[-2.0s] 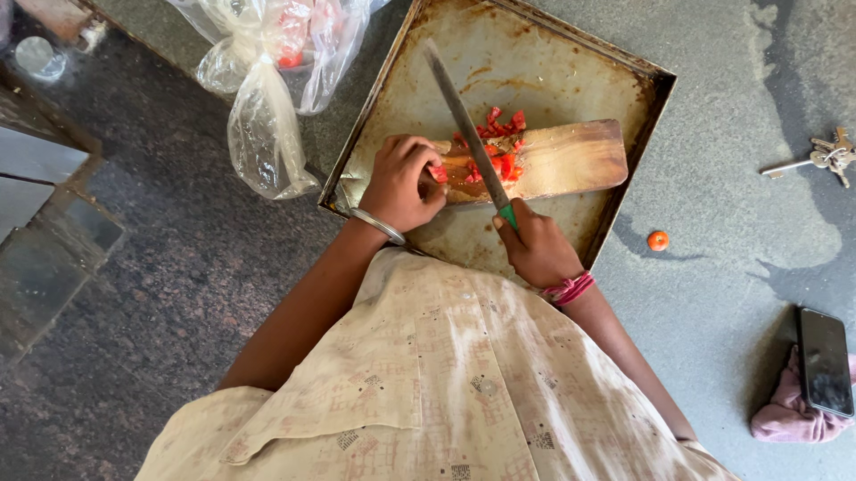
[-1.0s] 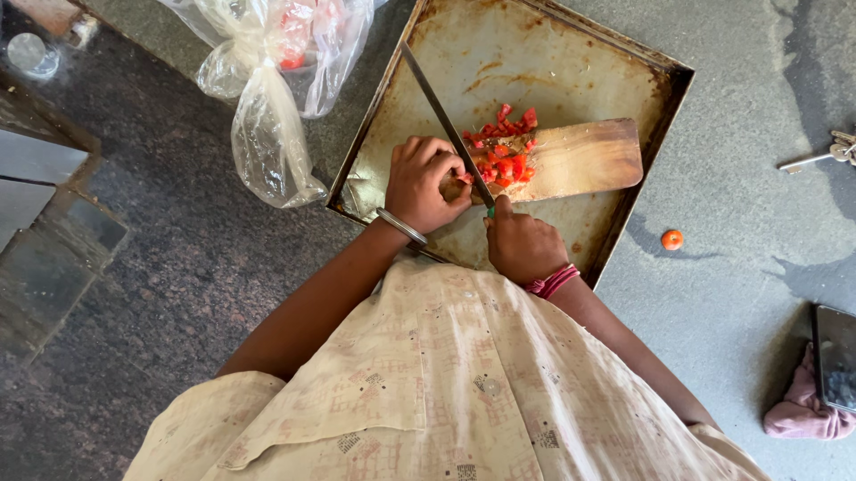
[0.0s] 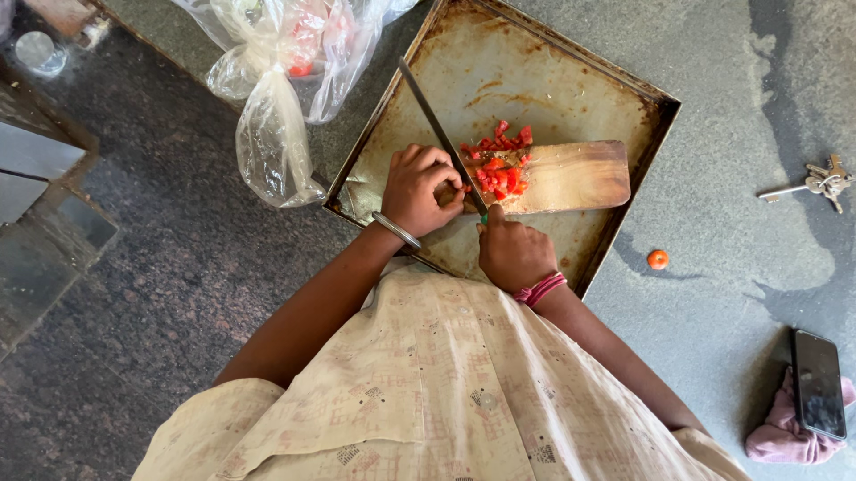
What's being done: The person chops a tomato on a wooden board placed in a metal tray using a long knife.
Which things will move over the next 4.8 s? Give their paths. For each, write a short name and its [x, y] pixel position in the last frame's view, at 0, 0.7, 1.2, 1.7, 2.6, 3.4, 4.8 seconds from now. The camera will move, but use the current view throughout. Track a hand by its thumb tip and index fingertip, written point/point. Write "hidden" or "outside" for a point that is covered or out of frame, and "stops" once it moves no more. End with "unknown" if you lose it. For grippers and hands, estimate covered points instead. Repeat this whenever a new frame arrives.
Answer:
long knife with green handle: [448, 147] [445, 151] [458, 142] [528, 135] [537, 143] [541, 156] [531, 148]
chopped tomato pieces: [496, 168] [494, 171] [497, 172] [496, 164] [512, 165] [520, 178] [528, 189]
left hand: [460, 193]/[451, 189] [453, 193]/[445, 186] [449, 198]/[445, 186] [490, 193]/[485, 167] [505, 196]/[505, 165] [509, 209]/[511, 182] [523, 210]/[522, 176]
right hand: [479, 230]/[496, 221] [476, 229]/[490, 219] [489, 230]/[503, 222] [530, 222]/[534, 215] [543, 236]/[547, 231] [543, 243]/[554, 233] [534, 242]/[551, 232]

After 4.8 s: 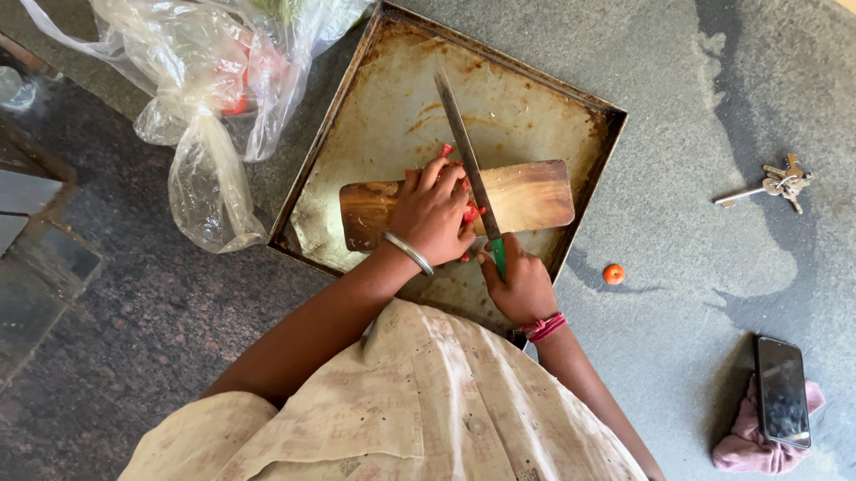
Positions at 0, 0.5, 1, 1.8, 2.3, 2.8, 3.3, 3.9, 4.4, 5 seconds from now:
long knife with green handle: [471, 166] [471, 172] [437, 160] [396, 174] [393, 170] [406, 161] [401, 172] stops
chopped tomato pieces: [469, 207] [447, 200] [430, 195] [431, 193] [433, 192] [436, 189] stops
left hand: [466, 227]/[463, 195] [438, 226]/[431, 201] [392, 228]/[387, 191] [403, 219]/[398, 206] [410, 222]/[403, 212] [412, 224]/[406, 207] [413, 221]/[409, 211] [415, 219]/[406, 214] [412, 210]/[403, 192] [408, 212]/[405, 199]
right hand: [481, 258]/[497, 247] [477, 259]/[490, 246] [467, 249]/[479, 238] [436, 251]/[449, 246] [432, 256]/[449, 244] [440, 246]/[451, 244] [438, 253]/[452, 244] [433, 241]/[449, 229] [442, 246]/[457, 241] [442, 246]/[456, 236]

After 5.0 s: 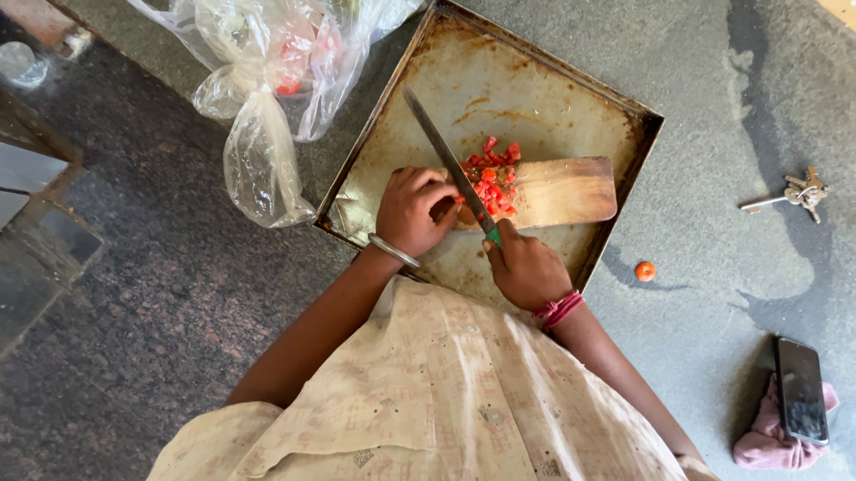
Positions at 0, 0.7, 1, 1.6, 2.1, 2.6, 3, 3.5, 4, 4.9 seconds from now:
long knife with green handle: [453, 168] [442, 161] [444, 161] [443, 173] [455, 164] [474, 132] [452, 168] [448, 172] [453, 159] [455, 168]
left hand: [455, 208]/[454, 195] [452, 209]/[450, 196] [452, 205]/[445, 193] [450, 205]/[443, 195] [451, 207]/[445, 186] [453, 208]/[447, 186] [457, 210]/[449, 189] [451, 200]/[444, 189] [450, 202]/[444, 185] [449, 203]/[444, 180]
right hand: [487, 243]/[501, 235] [477, 252]/[495, 238] [479, 252]/[495, 239] [477, 258]/[490, 246] [486, 249]/[502, 240] [495, 238]/[512, 228] [479, 251]/[491, 241] [482, 254]/[496, 244] [487, 242]/[503, 228] [486, 246]/[501, 235]

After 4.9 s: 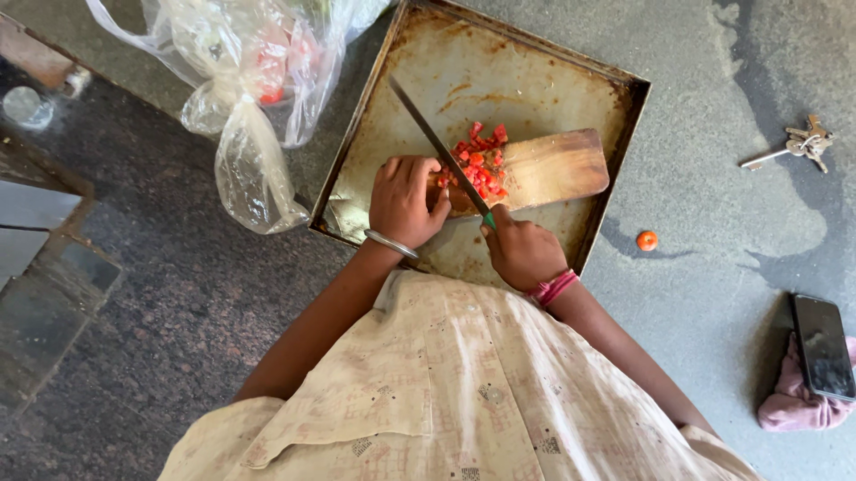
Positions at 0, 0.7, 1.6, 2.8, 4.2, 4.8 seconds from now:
long knife with green handle: [445, 155] [418, 166] [460, 160] [452, 170] [492, 135] [558, 115]
chopped tomato pieces: [477, 166] [476, 165] [480, 159] [483, 161] [490, 136] [494, 135]
left hand: [442, 190]/[435, 168] [441, 181]/[410, 144] [445, 184]/[416, 147] [446, 183]/[422, 152] stops
right hand: [484, 230]/[498, 217] [478, 237]/[487, 225] [502, 237]/[511, 223] [502, 237]/[508, 232] [526, 206]/[534, 211] [574, 183]/[584, 187]

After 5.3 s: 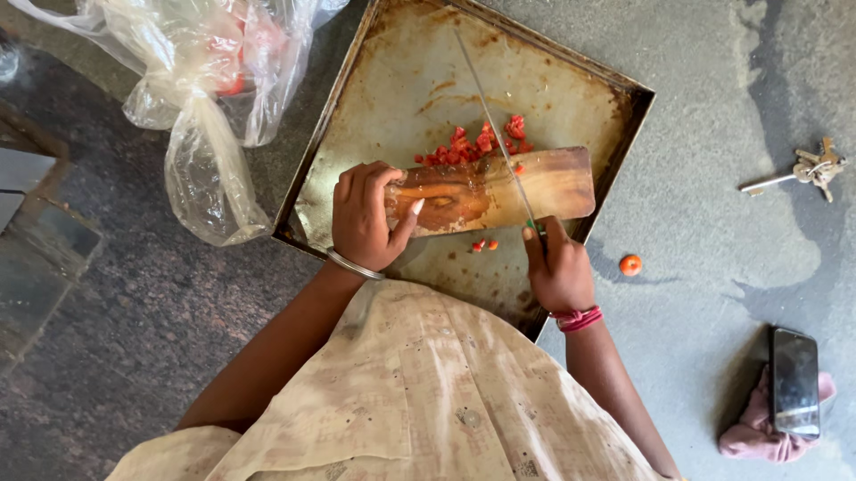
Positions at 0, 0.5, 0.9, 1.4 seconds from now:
long knife with green handle: [500, 139] [515, 139] [519, 152] [526, 123]
right hand: [525, 231]/[539, 236] [537, 234]/[531, 252] [532, 249]/[531, 274] [551, 199]/[547, 234]

